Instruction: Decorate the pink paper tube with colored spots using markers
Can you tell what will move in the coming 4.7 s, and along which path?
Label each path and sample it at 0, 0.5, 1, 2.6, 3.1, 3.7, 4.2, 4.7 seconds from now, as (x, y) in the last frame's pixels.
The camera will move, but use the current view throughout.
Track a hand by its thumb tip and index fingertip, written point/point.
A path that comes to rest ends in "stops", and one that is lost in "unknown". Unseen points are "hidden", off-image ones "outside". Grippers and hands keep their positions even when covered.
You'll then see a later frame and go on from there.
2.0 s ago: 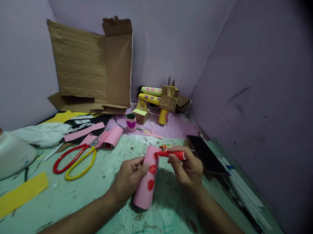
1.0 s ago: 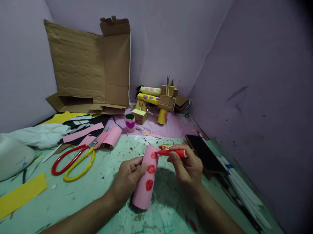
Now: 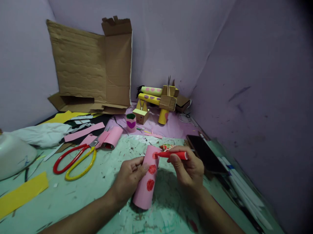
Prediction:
pink paper tube with spots: (147, 177) (146, 174) (146, 174) (141, 169) (128, 163) (128, 164) (129, 147) (129, 147)
red marker: (172, 155) (175, 154) (164, 164) (187, 134) (241, 233) outside (219, 232) (217, 231)
left hand: (153, 164)/(155, 166) (150, 159)/(153, 164) (150, 160)/(153, 164) (147, 161)/(147, 161) (134, 157)/(133, 152) (136, 159)/(133, 153) (138, 162)/(134, 154) (110, 139)/(107, 134)
right hand: (172, 155)/(169, 153) (173, 155)/(171, 153) (166, 164)/(162, 164) (190, 139)/(188, 133) outside/(236, 226) (217, 233)/(214, 232) (213, 226)/(215, 231) (211, 222)/(212, 230)

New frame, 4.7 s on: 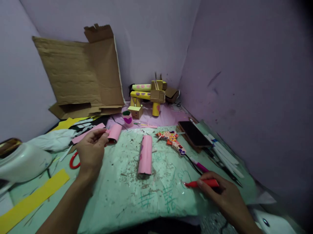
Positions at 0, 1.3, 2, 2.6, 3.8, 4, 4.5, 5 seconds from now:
red marker: (202, 184) (202, 183) (167, 148) (180, 144) (213, 197) (206, 195) (199, 194) (205, 199)
left hand: (112, 133)/(109, 130) (156, 152)/(159, 155) (152, 148)/(156, 145) (156, 147)/(156, 147) (157, 149)/(155, 147) stops
right hand: (197, 179)/(199, 185) (197, 181)/(200, 186) (167, 153)/(165, 147) (183, 144)/(183, 140) (218, 198)/(221, 197) (213, 201)/(213, 197) (215, 209)/(205, 196) (218, 210)/(204, 204)

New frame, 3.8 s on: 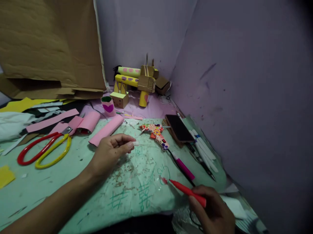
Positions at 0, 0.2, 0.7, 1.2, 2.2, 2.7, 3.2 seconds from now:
red marker: (188, 192) (182, 190) (175, 190) (180, 194) (165, 159) (160, 161) (159, 167)
clear cap of red marker: (134, 143) (133, 141) (134, 142) (134, 142) (142, 152) (144, 157) (146, 166)
left hand: (135, 144)/(134, 142) (134, 142)/(132, 140) (135, 142)/(133, 141) (135, 142)/(133, 140) (141, 151)/(140, 150) (144, 159)/(143, 159) (144, 164)/(146, 169)
right hand: (192, 194)/(195, 193) (187, 197)/(188, 193) (188, 203)/(180, 194) (190, 204)/(178, 199) (170, 162)/(166, 158) (161, 161)/(157, 159) (161, 164)/(156, 165)

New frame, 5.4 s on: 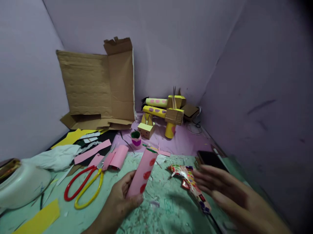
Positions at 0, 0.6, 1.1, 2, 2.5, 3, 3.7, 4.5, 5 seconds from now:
pink paper tube with spots: (142, 174) (148, 189) (146, 189) (146, 192) (149, 184) (149, 186) (149, 184) (150, 190) (148, 203)
red marker: hidden outside outside outside outside (253, 230) stops
left hand: (144, 195)/(144, 171) (152, 228)/(149, 182) (152, 218)/(151, 197) (151, 219)/(152, 203) (156, 212)/(151, 202) (159, 220)/(152, 204) (158, 218)/(152, 203) (143, 194)/(136, 182) outside

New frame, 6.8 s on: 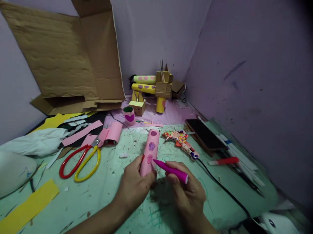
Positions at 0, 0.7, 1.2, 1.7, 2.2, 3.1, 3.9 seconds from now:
magenta marker: (171, 171) (165, 167) (166, 167) (168, 167) (174, 168) (228, 214) (227, 208)
right hand: (168, 172)/(165, 163) (163, 172)/(160, 160) (165, 172)/(162, 163) (168, 171)/(164, 162) (174, 171)/(170, 163) (230, 219)/(225, 206) (228, 210)/(222, 202)

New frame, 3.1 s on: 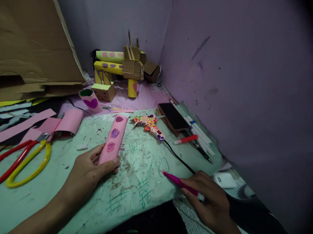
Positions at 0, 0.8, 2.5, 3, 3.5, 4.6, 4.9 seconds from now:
magenta marker: (181, 184) (181, 180) hidden (160, 122) (128, 145) stops
right hand: (183, 188)/(178, 179) (182, 181)/(177, 176) unknown

